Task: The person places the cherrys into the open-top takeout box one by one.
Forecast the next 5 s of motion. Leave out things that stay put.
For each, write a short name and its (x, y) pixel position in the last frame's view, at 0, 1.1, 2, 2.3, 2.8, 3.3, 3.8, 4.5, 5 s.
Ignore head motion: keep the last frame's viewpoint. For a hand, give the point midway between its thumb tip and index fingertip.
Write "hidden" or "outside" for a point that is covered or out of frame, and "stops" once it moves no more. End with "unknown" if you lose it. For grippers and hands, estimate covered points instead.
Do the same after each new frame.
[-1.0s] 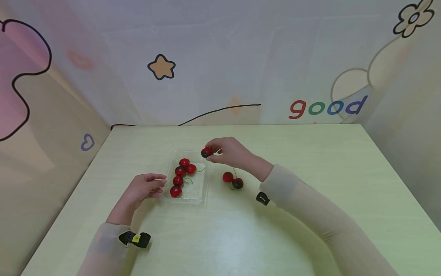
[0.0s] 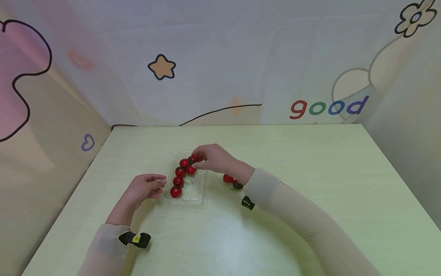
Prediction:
red and dark cherry: (194, 159) (190, 171) (188, 174) (187, 175) (187, 177) (187, 177) (190, 182) stops
right hand: (197, 160) (194, 174) (192, 175) (192, 175) (192, 177) (193, 176) (192, 170) (211, 156) (225, 162)

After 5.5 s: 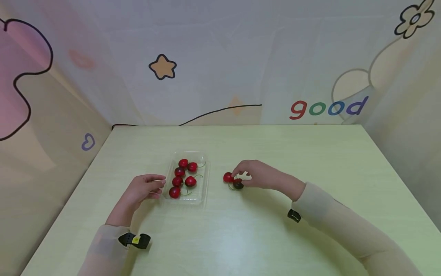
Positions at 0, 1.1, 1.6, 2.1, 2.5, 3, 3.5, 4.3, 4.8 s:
dark red cherry: (238, 183) (239, 185) (238, 181) (233, 174) (224, 170) (214, 166) (198, 166) (189, 181) (190, 187)
right hand: (238, 177) (240, 183) (238, 182) (234, 173) (227, 169) (217, 166) (202, 166) (193, 181) (195, 187)

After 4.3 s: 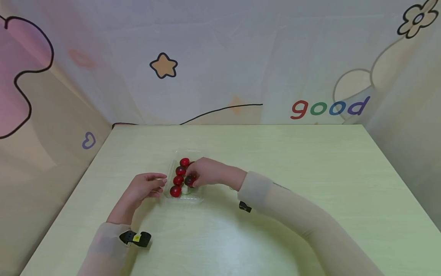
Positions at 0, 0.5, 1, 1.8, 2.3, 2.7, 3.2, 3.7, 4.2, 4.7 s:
right hand: (194, 180) (196, 186) (196, 186) (194, 184) (193, 183) (194, 181) (193, 181) (194, 180) (194, 173) (202, 167)

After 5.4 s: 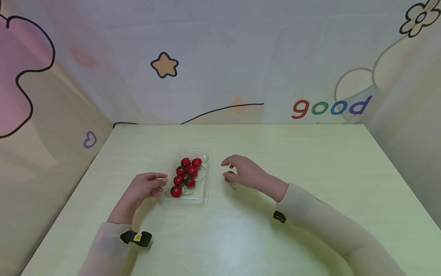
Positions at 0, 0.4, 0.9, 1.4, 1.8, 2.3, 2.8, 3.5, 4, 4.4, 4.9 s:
bright red cherry: (229, 177) (229, 177) (230, 177) (230, 176) (229, 176) (229, 171) (220, 162) (204, 160) (189, 172) (186, 177) (187, 184)
right hand: (226, 168) (230, 171) (232, 173) (231, 174) (231, 174) (230, 169) (223, 161) (208, 159) (194, 170) (191, 174) (192, 181)

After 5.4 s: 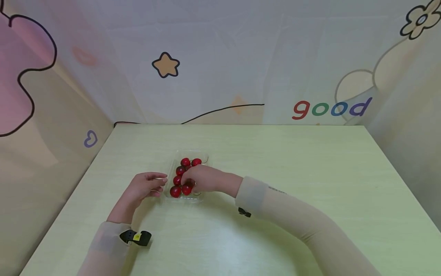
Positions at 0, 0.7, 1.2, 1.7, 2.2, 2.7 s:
right hand: (192, 187) (192, 190) (191, 191) (191, 192) (191, 191) (196, 177)

